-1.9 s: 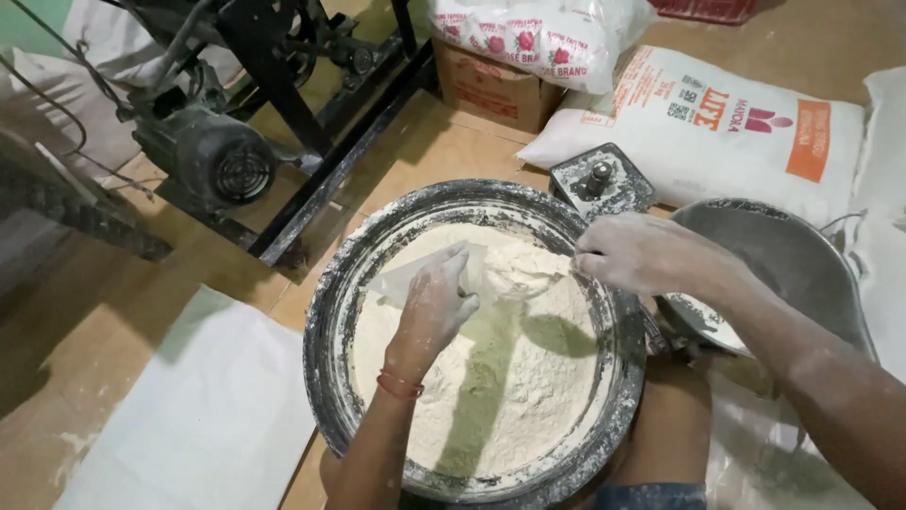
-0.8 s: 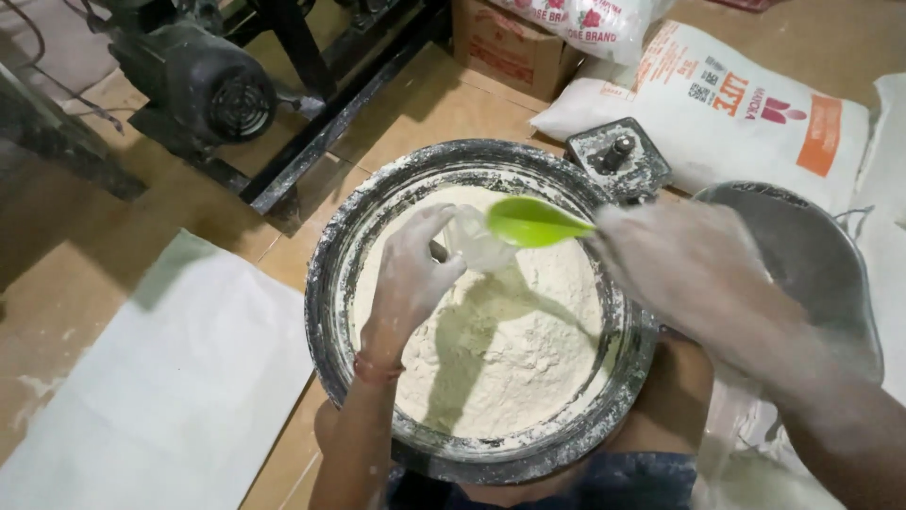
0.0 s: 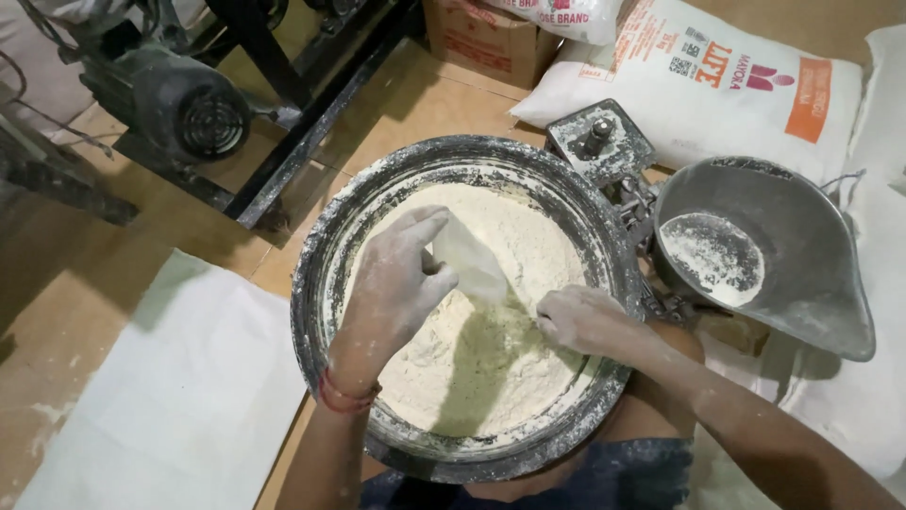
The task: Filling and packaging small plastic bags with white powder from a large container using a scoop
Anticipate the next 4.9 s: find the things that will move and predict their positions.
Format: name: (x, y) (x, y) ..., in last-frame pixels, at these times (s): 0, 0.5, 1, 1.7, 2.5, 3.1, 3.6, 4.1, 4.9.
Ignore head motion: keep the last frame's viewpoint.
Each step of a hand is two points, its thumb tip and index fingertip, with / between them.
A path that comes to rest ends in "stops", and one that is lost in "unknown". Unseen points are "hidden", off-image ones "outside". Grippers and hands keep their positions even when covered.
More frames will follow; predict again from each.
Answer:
green plastic scoop: (529, 315) (551, 293) (563, 198) (464, 218) (411, 159) (479, 227) (516, 290) (554, 254) (451, 237)
small clear plastic bag: (473, 264) (472, 266) (476, 258) (452, 253) (408, 196) (447, 254) (464, 226) (465, 244) (447, 260)
left hand: (444, 270)/(450, 217) (458, 259)/(462, 210) (462, 233)/(495, 196) (441, 238)/(454, 195) (396, 169)/(382, 125) (420, 274)/(410, 224) (442, 245)/(448, 207) (439, 267)/(439, 214) (440, 275)/(435, 226)
right hand: (547, 332)/(561, 334) (571, 295)/(584, 309) (600, 188)/(675, 218) (500, 227)/(516, 244) (439, 156)/(465, 166) (544, 249)/(543, 256) (529, 319)/(544, 320) (596, 254)/(642, 278) (476, 283)/(491, 298)

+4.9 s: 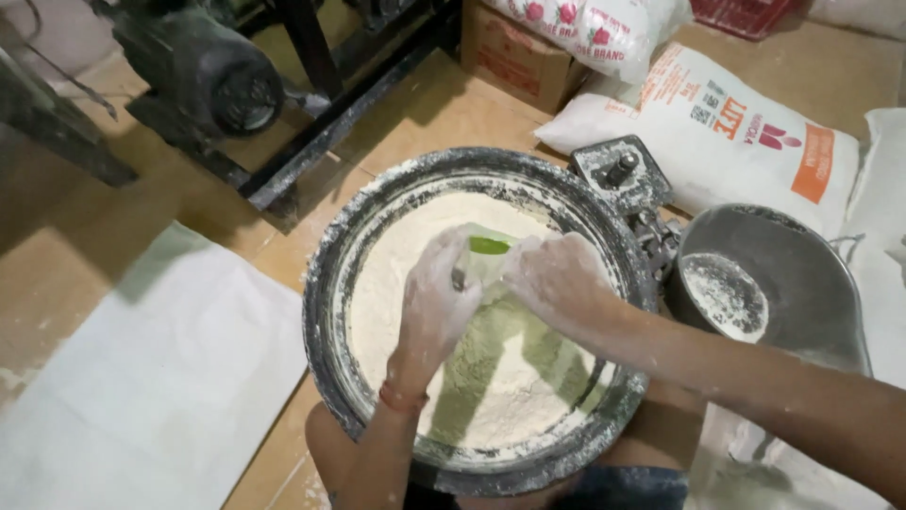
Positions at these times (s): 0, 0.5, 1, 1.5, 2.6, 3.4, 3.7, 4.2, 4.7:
green plastic scoop: (494, 246) (526, 321) (532, 318) (563, 298) (558, 248) (557, 286) (513, 225) (561, 224) (551, 333)
small clear plastic bag: (487, 269) (490, 271) (478, 268) (478, 259) (467, 242) (476, 250) (479, 257) (464, 239) (452, 228)
left hand: (479, 283)/(478, 234) (476, 281)/(469, 226) (462, 278)/(474, 222) (460, 284)/(470, 228) (448, 261)/(445, 199) (455, 268)/(457, 198) (461, 260)/(459, 197) (434, 256)/(436, 196) (434, 217)/(441, 217)
right hand: (514, 296)/(527, 312) (554, 318)/(562, 329) (554, 321)/(574, 340) (598, 295)/(631, 324) (595, 275)/(610, 298) (595, 286)/(633, 313) (557, 217)/(577, 246) (610, 276)/(613, 269) (476, 208)/(490, 210)

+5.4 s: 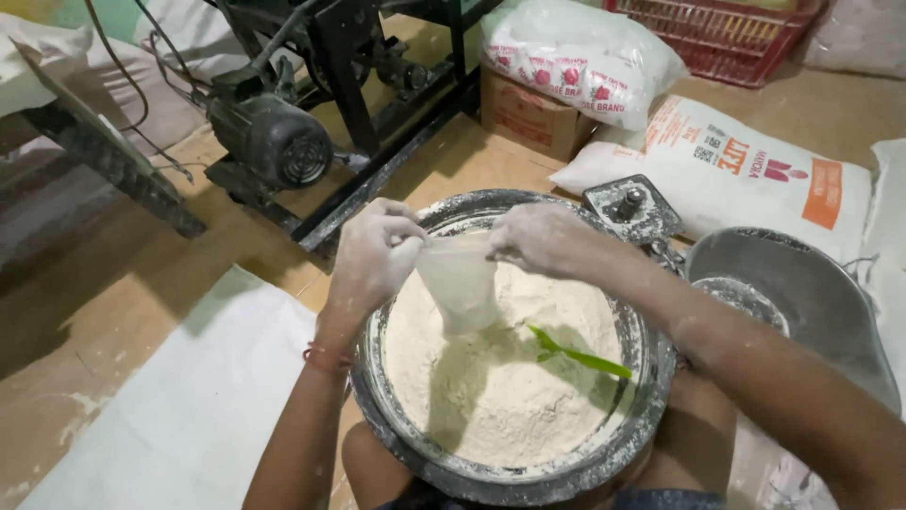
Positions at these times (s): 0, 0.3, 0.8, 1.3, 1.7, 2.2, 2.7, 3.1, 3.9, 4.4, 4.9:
small clear plastic bag: (462, 283) (498, 284) (516, 249) (541, 224) (646, 196) (809, 266) (797, 336) (797, 336) (593, 294) (507, 330) (511, 325)
left hand: (419, 243)/(428, 242) (449, 275)/(439, 285) (470, 224)/(463, 227) (517, 190)/(485, 192) (635, 170)/(613, 150) (821, 229)/(794, 216) (712, 235)/(713, 215) (489, 337)/(492, 321) (591, 268)/(590, 270) (501, 312)/(496, 303) (495, 298)/(502, 279)
right hand: (491, 256)/(508, 264) (520, 255)/(535, 253) (567, 197)/(582, 208) (604, 158)/(602, 163) (735, 158)/(754, 164) outside outside (822, 384)/(843, 297) (628, 278)/(609, 261) (529, 300)/(542, 303) (544, 308)/(539, 302)

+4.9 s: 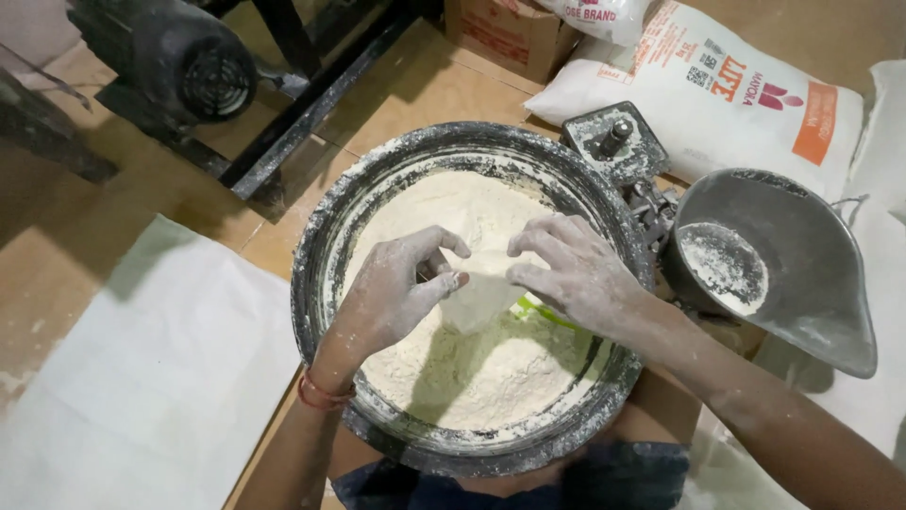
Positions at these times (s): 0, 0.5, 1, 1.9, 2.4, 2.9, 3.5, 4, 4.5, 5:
green plastic scoop: (535, 307) (535, 307) (543, 309) (555, 312) (574, 242) (481, 258) (540, 313) (587, 257) (515, 230) (577, 292)
left hand: (460, 279)/(468, 255) (454, 285)/(463, 286) (464, 303)/(462, 308) (452, 316)/(470, 270) (459, 300)/(471, 255) (441, 282)/(450, 243) (440, 297)/(451, 254) (458, 296)/(462, 251) (435, 291)/(442, 247) (449, 336)/(434, 322)
right hand: (518, 282)/(512, 275) (546, 314)/(518, 302) (501, 339)/(492, 332) (563, 309)/(578, 318) (623, 241)/(638, 246) (534, 295)/(544, 288) (557, 324)/(577, 327) (629, 253)/(686, 276) (595, 267)/(607, 276) (515, 282)/(528, 286)

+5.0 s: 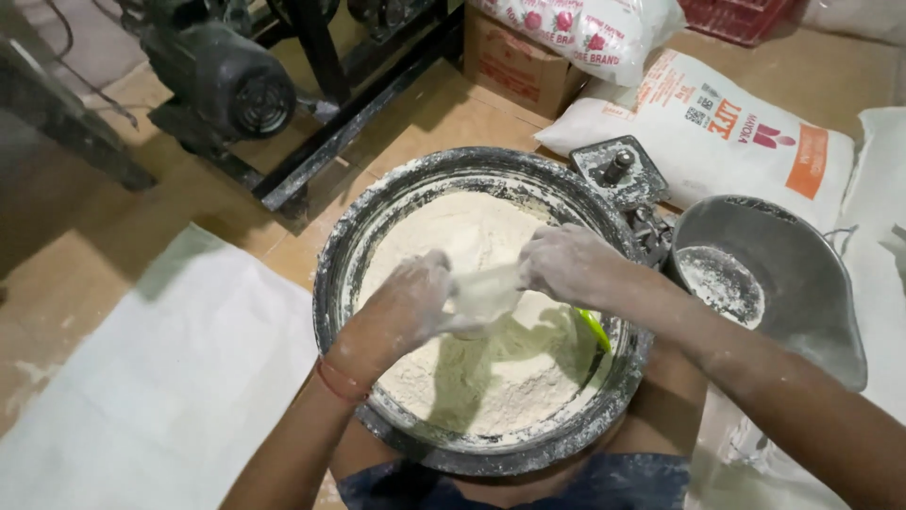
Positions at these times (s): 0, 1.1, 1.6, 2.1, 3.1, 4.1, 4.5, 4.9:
green plastic scoop: (587, 320) (587, 320) (587, 320) (587, 320) (587, 320) (572, 293) (570, 254) (561, 275)
small clear plastic bag: (483, 297) (802, 174) (798, 278) (759, 296) (810, 270) (475, 332) stops
left hand: (465, 328)/(452, 316) (776, 128)/(753, 113) (806, 262)/(766, 250) (563, 367)/(572, 360) (778, 241)/(782, 246) (440, 331)/(440, 333) (447, 325)/(467, 309) (453, 343)/(467, 302)
right hand: (527, 284)/(538, 290) outside (857, 291)/(864, 295) (677, 390)/(692, 375) (898, 266)/(882, 273) (582, 320)/(603, 333) (592, 290)/(601, 292) (587, 283)/(594, 305)

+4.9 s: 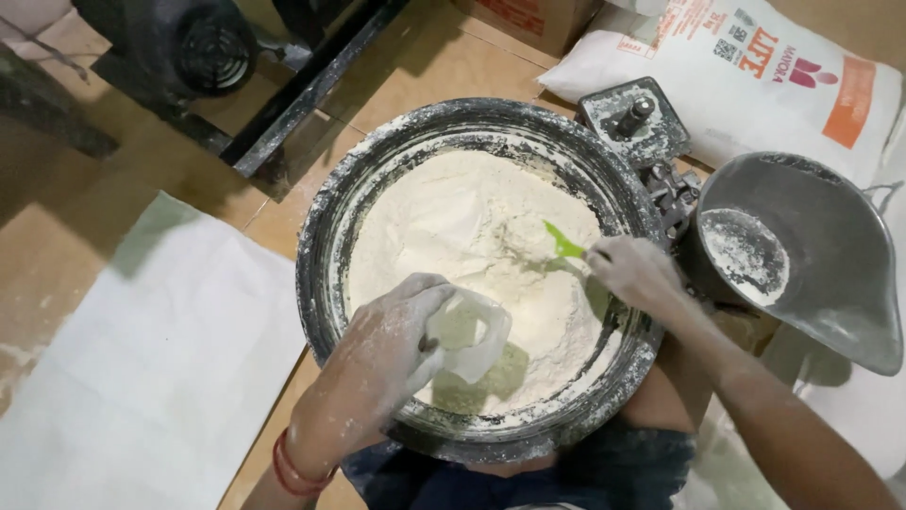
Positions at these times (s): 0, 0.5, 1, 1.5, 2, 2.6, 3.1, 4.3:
green plastic scoop: (563, 245) (565, 244) (530, 277) (557, 215) (547, 260) stops
small clear plastic bag: (469, 336) (465, 333) (465, 324) (447, 302) (446, 302) (785, 177) (870, 251) (801, 263)
left hand: (443, 345)/(459, 297) (437, 345)/(457, 301) (437, 327)/(457, 278) (410, 316)/(423, 262) (388, 329)/(386, 337) (770, 127)/(734, 139) (830, 220)/(843, 191) (494, 348)/(499, 347)
right hand: (591, 255)/(598, 279) (602, 250)/(605, 273) (551, 287)/(625, 323) (650, 298)/(626, 267) (494, 284)/(514, 289) outside outside (541, 350)/(542, 361)

